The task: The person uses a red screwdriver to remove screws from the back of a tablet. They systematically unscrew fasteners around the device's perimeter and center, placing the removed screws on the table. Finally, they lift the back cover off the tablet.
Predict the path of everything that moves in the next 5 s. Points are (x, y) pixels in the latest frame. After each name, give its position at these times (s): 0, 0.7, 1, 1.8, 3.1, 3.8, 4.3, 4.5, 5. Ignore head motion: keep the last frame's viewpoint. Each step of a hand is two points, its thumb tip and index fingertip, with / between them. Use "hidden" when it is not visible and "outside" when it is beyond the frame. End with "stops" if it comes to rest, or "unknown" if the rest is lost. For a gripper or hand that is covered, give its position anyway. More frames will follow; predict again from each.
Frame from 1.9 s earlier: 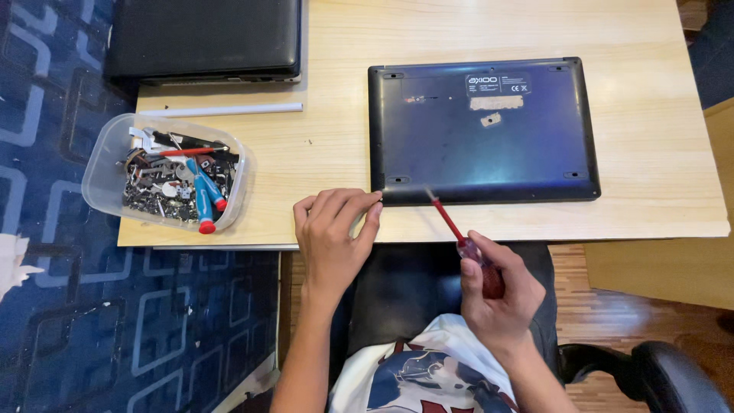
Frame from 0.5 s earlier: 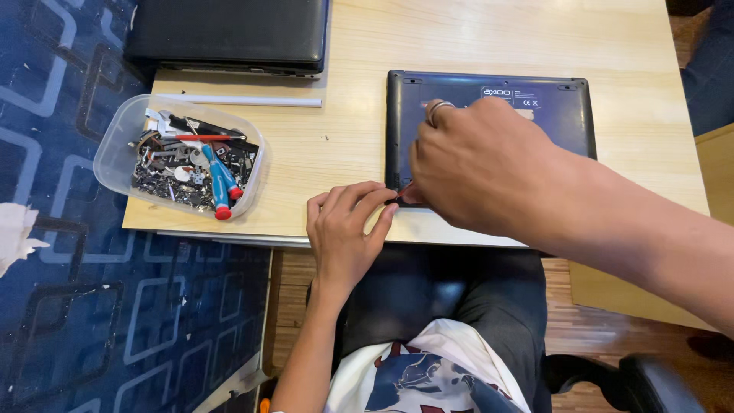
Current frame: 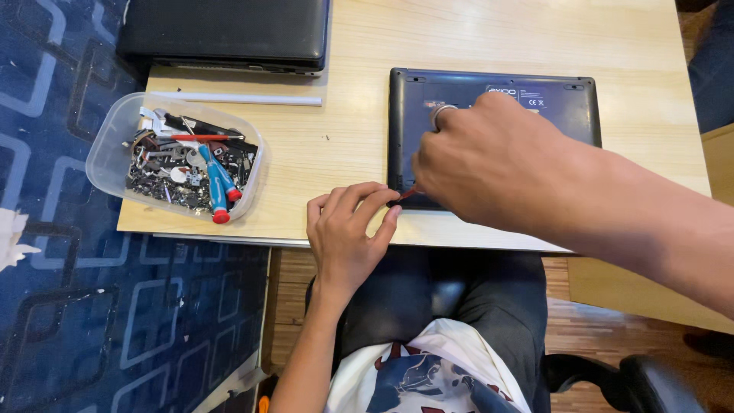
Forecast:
red screwdriver with clear handle: (412, 190) (435, 181) (489, 161) (524, 173) (582, 151) (704, 212) (700, 204) stops
left hand: (394, 205)/(396, 198) (400, 203)/(400, 200) (396, 201)/(397, 205) (395, 182)/(384, 182) (407, 196)/(395, 173) (589, 220)/(612, 196) (577, 213)/(614, 195) stops
right hand: (442, 166)/(454, 182) (451, 174)/(479, 171) (502, 170)/(530, 153) (533, 186)/(544, 169) (597, 159)/(588, 153) (714, 215)/(729, 207) (706, 208)/(720, 203) (705, 207)/(727, 202) (709, 206)/(725, 198)

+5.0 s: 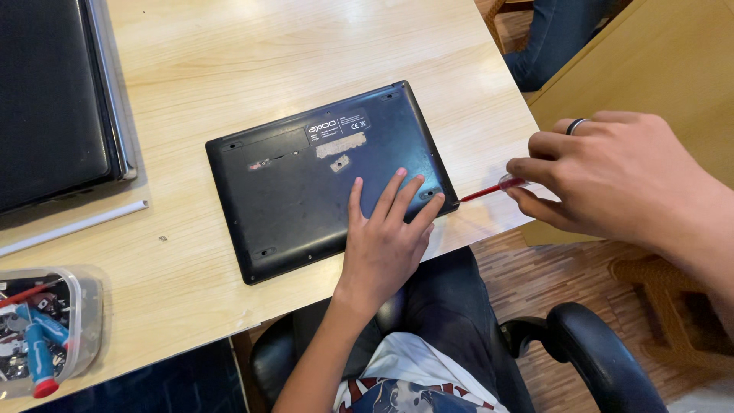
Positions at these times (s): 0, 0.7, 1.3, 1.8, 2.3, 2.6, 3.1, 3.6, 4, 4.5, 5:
red screwdriver with clear handle: (507, 184) (506, 183) (462, 199) (458, 197) (466, 196) (459, 199) hidden hidden hidden (457, 202) (469, 198)
right hand: (508, 187)/(523, 172) (509, 191)/(525, 173) (499, 189)/(502, 202) (476, 176)/(489, 186) (496, 178)/(514, 189) (464, 193)/(501, 198) (474, 174)/(467, 182) (478, 188)/(478, 200) (489, 173)/(489, 183) (491, 174)/(484, 184) (511, 168)/(502, 184)

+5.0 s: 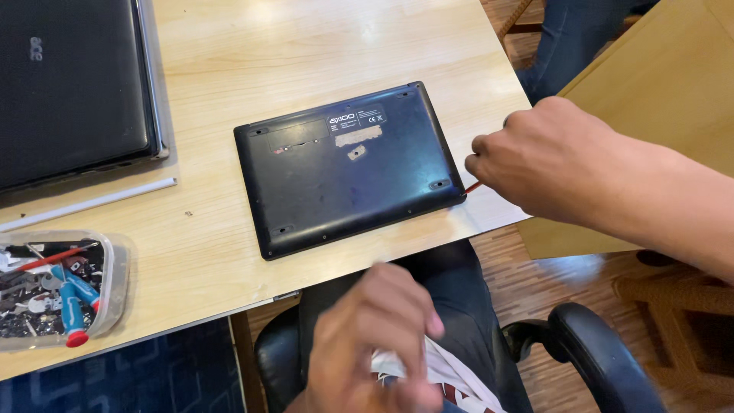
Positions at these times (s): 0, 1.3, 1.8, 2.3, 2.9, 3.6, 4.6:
red screwdriver with clear handle: (475, 186) (465, 188) hidden hidden (473, 186) (544, 154) (491, 139)
left hand: (437, 395)/(423, 364) (457, 210)/(456, 185) (450, 202)/(447, 201) (450, 199)/(444, 197) (460, 193)/(458, 190) (469, 185)/(451, 184) (166, 219)/(170, 217)
right hand: (515, 158)/(507, 173) (488, 165)/(482, 175) (480, 169)/(488, 187) (482, 172)/(490, 185) (506, 166)/(518, 183) (567, 151)/(587, 151) (495, 153)/(502, 142)

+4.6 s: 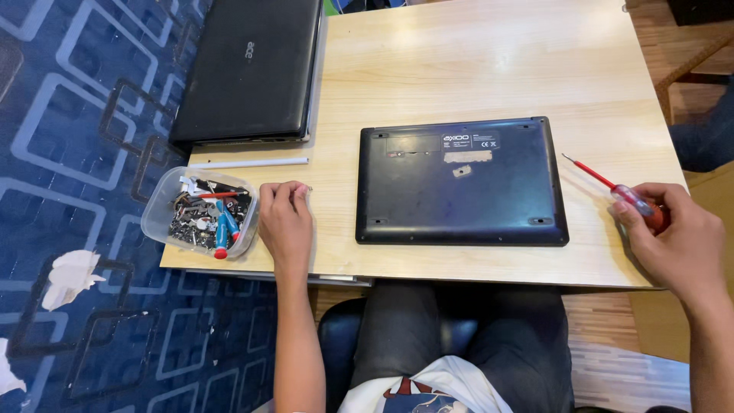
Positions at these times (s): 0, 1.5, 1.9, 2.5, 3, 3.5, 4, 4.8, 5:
red screwdriver with clear handle: (619, 192) (634, 190) (626, 192) (619, 193) (498, 168) (468, 155) (422, 164) (430, 143) (431, 142)
black Axioo tablet: (460, 182) (457, 187) (455, 213) stops
left hand: (299, 190)/(302, 190) (462, 134)/(450, 126) (439, 155)/(441, 150) (413, 137)/(421, 140) (423, 140)/(430, 144) (424, 142)/(428, 143) stops
right hand: (620, 207)/(634, 197) (632, 201)/(643, 190) (627, 205)/(636, 193) (619, 204)/(625, 193) (507, 176)/(513, 161) (467, 160)/(475, 149) (444, 143)/(449, 152) (430, 123)/(461, 121) (430, 127)/(461, 121)

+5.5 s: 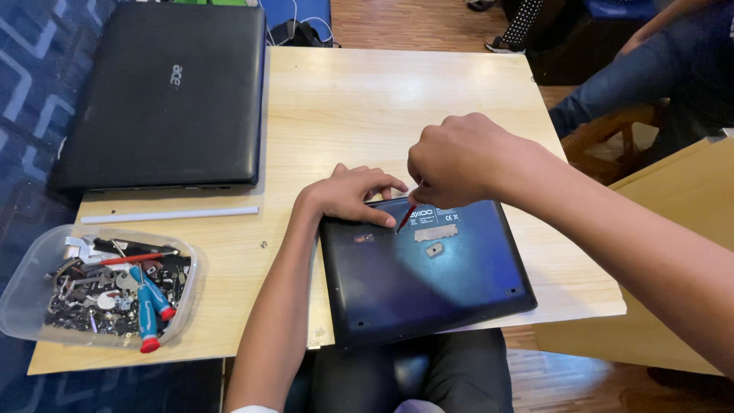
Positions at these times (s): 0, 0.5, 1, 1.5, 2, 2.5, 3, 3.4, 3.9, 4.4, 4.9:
red screwdriver with clear handle: (412, 208) (407, 214) (411, 214) (413, 210) (410, 210) (410, 211) (404, 217) (406, 224) (405, 222) stops
left hand: (396, 226)/(404, 191) (396, 225)/(394, 201) (399, 233)/(402, 196) (399, 233)/(404, 193) (398, 233)/(405, 193) (397, 234)/(404, 193) (398, 233)/(397, 199) (396, 221)/(399, 195) (396, 221)/(391, 201) (398, 222)/(394, 202) (398, 225)/(401, 195)
right hand: (415, 196)/(431, 185) (419, 198)/(428, 189) (420, 203)/(434, 192) (419, 199)/(435, 191) (418, 202)/(435, 191) (417, 202)/(438, 191) (412, 206)/(429, 197) (427, 208)/(434, 211) (412, 209)/(420, 219) (402, 197)/(399, 210) (413, 194)/(452, 202)

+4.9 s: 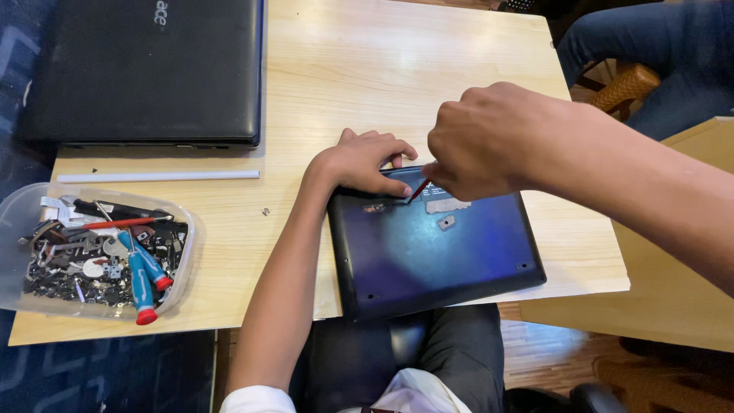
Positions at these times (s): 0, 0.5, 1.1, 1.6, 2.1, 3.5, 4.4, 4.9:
red screwdriver with clear handle: (423, 185) (405, 195) (424, 192) (422, 183) (421, 187) (430, 188) (453, 173) (422, 178)
left hand: (410, 194)/(412, 163) (403, 187)/(412, 162) (408, 186)/(412, 162) (410, 183)/(410, 162) (410, 183)/(410, 162) (411, 179)/(410, 161) (411, 180)/(410, 161) (401, 176)/(411, 160)
right hand: (435, 160)/(478, 170) (435, 190)/(432, 193) (462, 165)/(472, 182) (448, 156)/(466, 166) (445, 165)/(456, 173) (453, 171)/(466, 176) (459, 173)/(480, 162) (431, 182)/(452, 162)

